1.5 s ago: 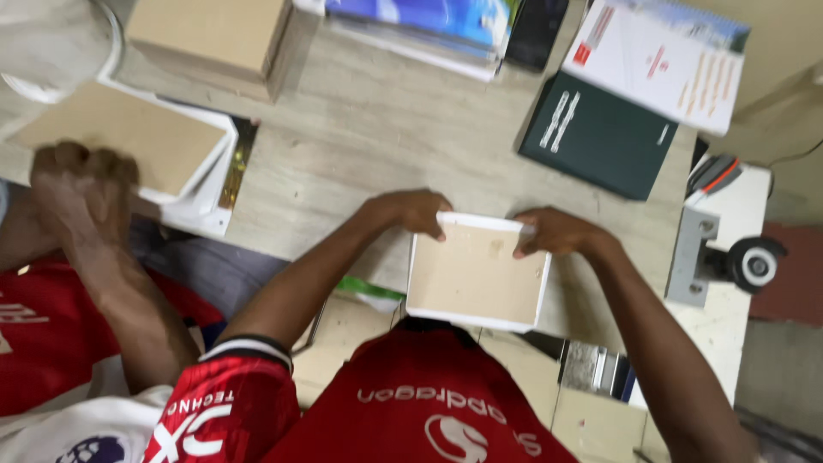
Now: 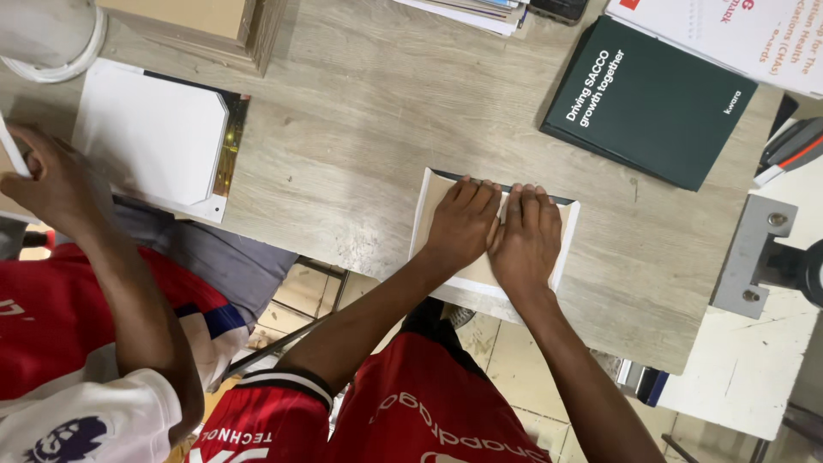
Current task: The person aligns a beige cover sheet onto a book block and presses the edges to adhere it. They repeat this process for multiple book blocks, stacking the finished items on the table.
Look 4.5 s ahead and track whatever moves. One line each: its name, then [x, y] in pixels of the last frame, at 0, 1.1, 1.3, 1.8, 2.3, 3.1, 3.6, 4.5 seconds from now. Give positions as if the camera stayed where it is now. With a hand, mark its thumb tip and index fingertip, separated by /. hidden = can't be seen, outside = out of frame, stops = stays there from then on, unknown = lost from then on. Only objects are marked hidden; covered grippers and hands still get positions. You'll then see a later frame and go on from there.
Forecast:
beige board with dark green cover paper: [494, 244] [492, 232] [493, 232] [491, 233] [487, 238] [487, 240] [486, 244] [491, 270]
left hand: [496, 209]/[500, 188] [503, 223]/[471, 176] [503, 222]/[471, 176] [500, 222]/[489, 179] [492, 223]/[479, 187] [488, 218]/[476, 192] [485, 219]/[476, 185] [476, 246]/[458, 213]
right hand: [504, 218]/[515, 186] [511, 217]/[531, 191] [510, 215]/[530, 192] [505, 220]/[541, 193] [508, 220]/[524, 195] [487, 199]/[493, 181] [501, 227]/[531, 196] [509, 328]/[497, 317]

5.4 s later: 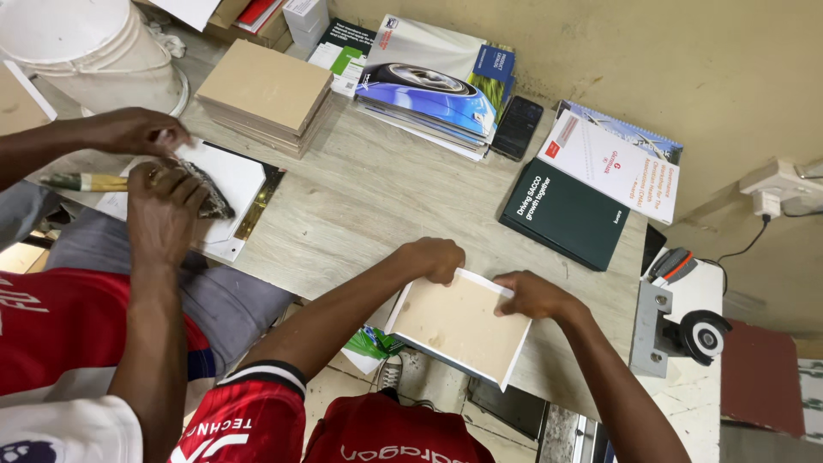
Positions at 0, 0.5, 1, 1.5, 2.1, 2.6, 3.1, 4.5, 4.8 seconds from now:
beige board with dark green cover paper: [462, 323] [468, 282] [465, 285] [467, 286] [470, 280] [469, 281] [458, 283] [494, 330] [502, 307]
left hand: [449, 284]/[458, 269] [452, 244]/[447, 228] [493, 282]/[505, 255] [499, 282]/[501, 270] [484, 286]/[480, 244] [481, 287]/[474, 245] [477, 295]/[465, 238] [480, 307]/[460, 294] [459, 291]/[431, 292]
right hand: [501, 314]/[479, 292] [514, 280]/[511, 256] [508, 290]/[510, 267] [498, 283]/[504, 267] [488, 288]/[494, 254] [485, 288]/[479, 252] [477, 298]/[490, 261] [465, 355]/[458, 360] [518, 341]/[515, 346]

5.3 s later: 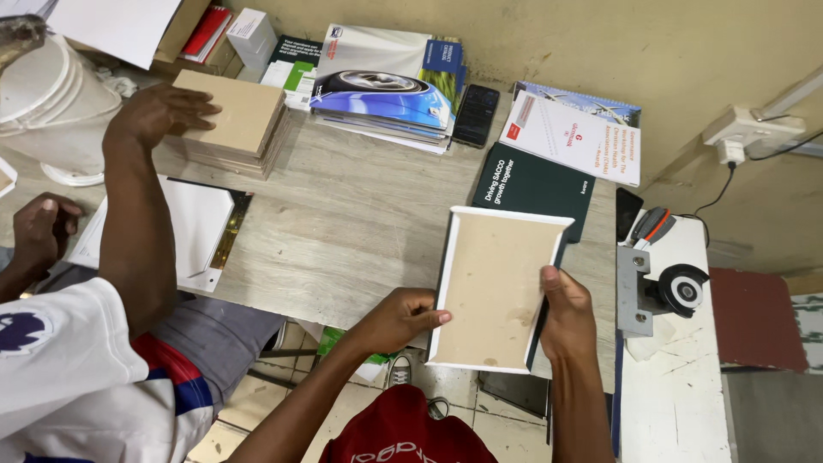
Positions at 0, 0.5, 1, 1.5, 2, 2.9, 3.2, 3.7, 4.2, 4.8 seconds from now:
beige board with dark green cover paper: [498, 289] [454, 304] [444, 318] [476, 353] [479, 355] [481, 348] [480, 350] [476, 320] [420, 311] [394, 307]
left hand: [447, 315]/[423, 329] [429, 282]/[429, 319] [416, 317]/[427, 319] [440, 300]/[435, 308] [447, 290]/[448, 302] [448, 275]/[454, 293] [454, 279]/[454, 292] [391, 284]/[411, 262] [411, 278]/[420, 301] [385, 273]/[391, 288]
right hand: [551, 271]/[533, 280] [516, 248]/[499, 251] [488, 257]/[473, 269] [443, 307]/[457, 328] [451, 296]/[464, 321] [464, 296]/[474, 317] [465, 297]/[473, 319] [508, 277]/[495, 294] [432, 287]/[417, 247] [395, 264]/[397, 267]

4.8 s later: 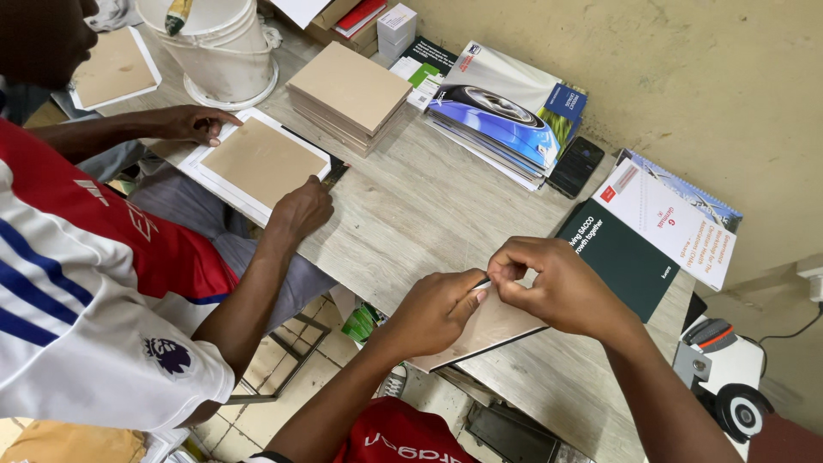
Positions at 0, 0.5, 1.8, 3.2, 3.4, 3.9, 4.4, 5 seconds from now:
beige board with dark green cover paper: [478, 322] [464, 327] [478, 281] [478, 306] [482, 320] stops
left hand: [479, 286]/[479, 303] [488, 272]/[476, 294] [494, 234]/[504, 248] [455, 237]/[468, 242] [465, 251]/[474, 252] [459, 260]/[457, 262] [473, 282]/[462, 255] [474, 283]/[482, 264]
right hand: [495, 282]/[497, 286] [496, 276]/[508, 281] [510, 252]/[508, 242] [551, 298]/[548, 288] [547, 296]/[545, 287] [527, 288]/[525, 282] [525, 278]/[522, 274] [494, 282]/[506, 270]

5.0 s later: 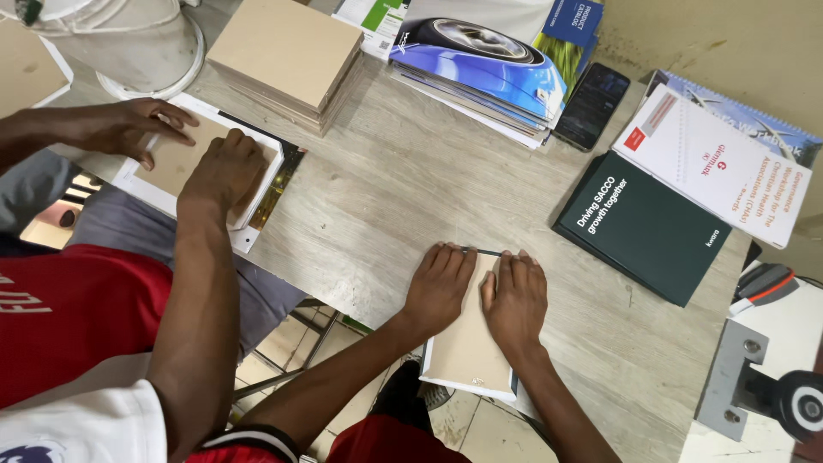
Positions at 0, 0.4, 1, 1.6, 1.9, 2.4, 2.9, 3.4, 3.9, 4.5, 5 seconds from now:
beige board with dark green cover paper: [476, 322] [477, 320] [480, 325] [478, 326] [477, 325] [479, 324] [481, 323] [476, 321] [477, 321] [483, 322] [498, 336]
left hand: [467, 275]/[474, 251] [482, 278]/[482, 258] [482, 281]/[481, 257] [479, 283]/[475, 267] [476, 281]/[472, 264] [475, 300]/[467, 267] [477, 299]/[468, 267] [475, 300]/[466, 270] [475, 299]/[465, 268] [476, 288]/[460, 231] [506, 277]/[503, 291]
right hand: [490, 270]/[504, 253] [489, 272]/[495, 258] [505, 287]/[496, 260] [479, 259]/[494, 260] [520, 263]/[541, 278] [523, 258]/[546, 268] [473, 254]/[492, 258] [447, 249]/[476, 259] [540, 268]/[545, 273] [511, 309]/[494, 318] [512, 322]/[516, 341]

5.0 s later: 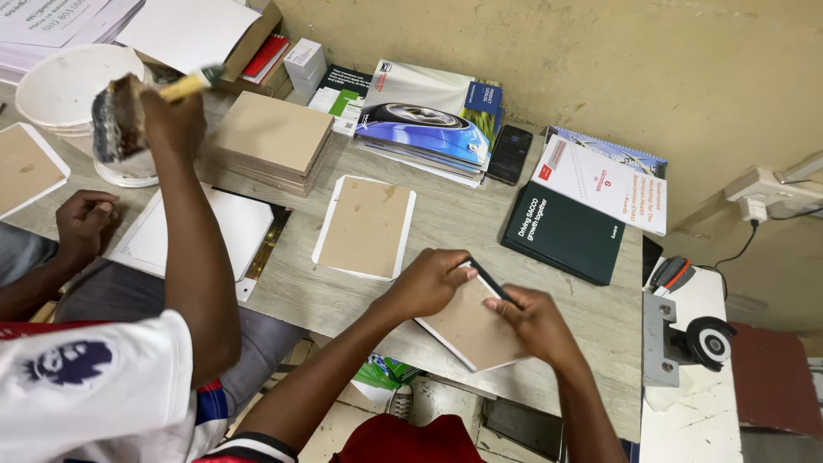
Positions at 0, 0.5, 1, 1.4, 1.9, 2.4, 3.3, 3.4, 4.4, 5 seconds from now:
beige board with dark green cover paper: [475, 318] [480, 265] [512, 335] [523, 358] [523, 375] [533, 380] [528, 381] [529, 384] [504, 363] [476, 360]
left hand: [473, 271]/[472, 282] [394, 260]/[395, 256] [504, 275]/[497, 242] [517, 288]/[507, 300] [511, 308]/[505, 313] [524, 302]/[499, 313] [514, 309]/[508, 323] [512, 315]/[512, 326] [485, 333]/[466, 354] [460, 332]/[453, 349]
right hand: [483, 304]/[488, 319] [541, 282]/[532, 268] [528, 294]/[511, 290] [532, 313]/[518, 316] [532, 322]/[520, 331] [533, 325]/[520, 334] [534, 330]/[516, 337] [535, 332]/[517, 337] [549, 331]/[525, 320] [527, 327]/[512, 328]

